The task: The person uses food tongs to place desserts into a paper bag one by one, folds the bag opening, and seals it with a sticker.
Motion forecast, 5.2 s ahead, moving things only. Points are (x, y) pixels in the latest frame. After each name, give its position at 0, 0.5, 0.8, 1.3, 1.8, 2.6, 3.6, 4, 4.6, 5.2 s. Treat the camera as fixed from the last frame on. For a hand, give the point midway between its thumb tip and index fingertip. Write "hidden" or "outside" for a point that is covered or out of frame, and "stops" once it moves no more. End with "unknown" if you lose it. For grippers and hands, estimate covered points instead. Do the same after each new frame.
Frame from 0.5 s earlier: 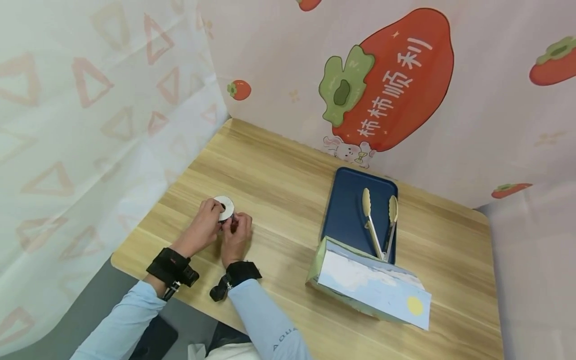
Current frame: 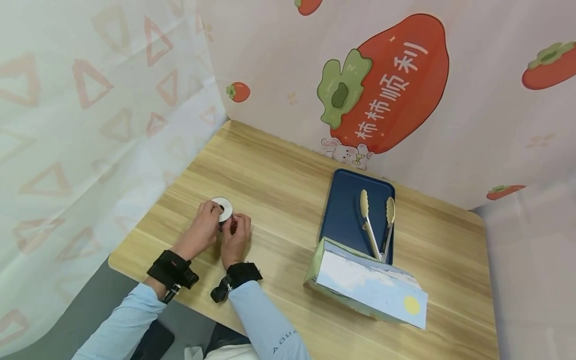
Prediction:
left hand: (212, 218) (212, 218) (212, 217) (215, 217) (214, 217) (214, 218) (214, 217) (214, 217) (214, 217) (231, 218)
right hand: (224, 218) (224, 217) (224, 217) (224, 217) (225, 217) (226, 216) (226, 216) (226, 216) (226, 220) (266, 224)

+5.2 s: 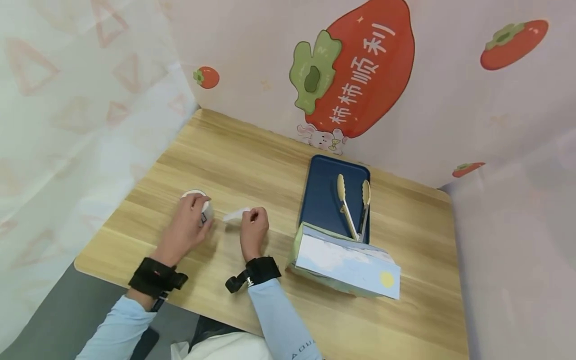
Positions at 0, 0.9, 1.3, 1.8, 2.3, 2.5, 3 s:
small blue sticker: (236, 215) (222, 212) (248, 214) (362, 251) (349, 282) (339, 276) (340, 269)
left hand: (206, 211) (213, 215) (227, 208) (327, 248) stops
right hand: (244, 215) (219, 203) (253, 204) (368, 237) (347, 271) (338, 266) (346, 253)

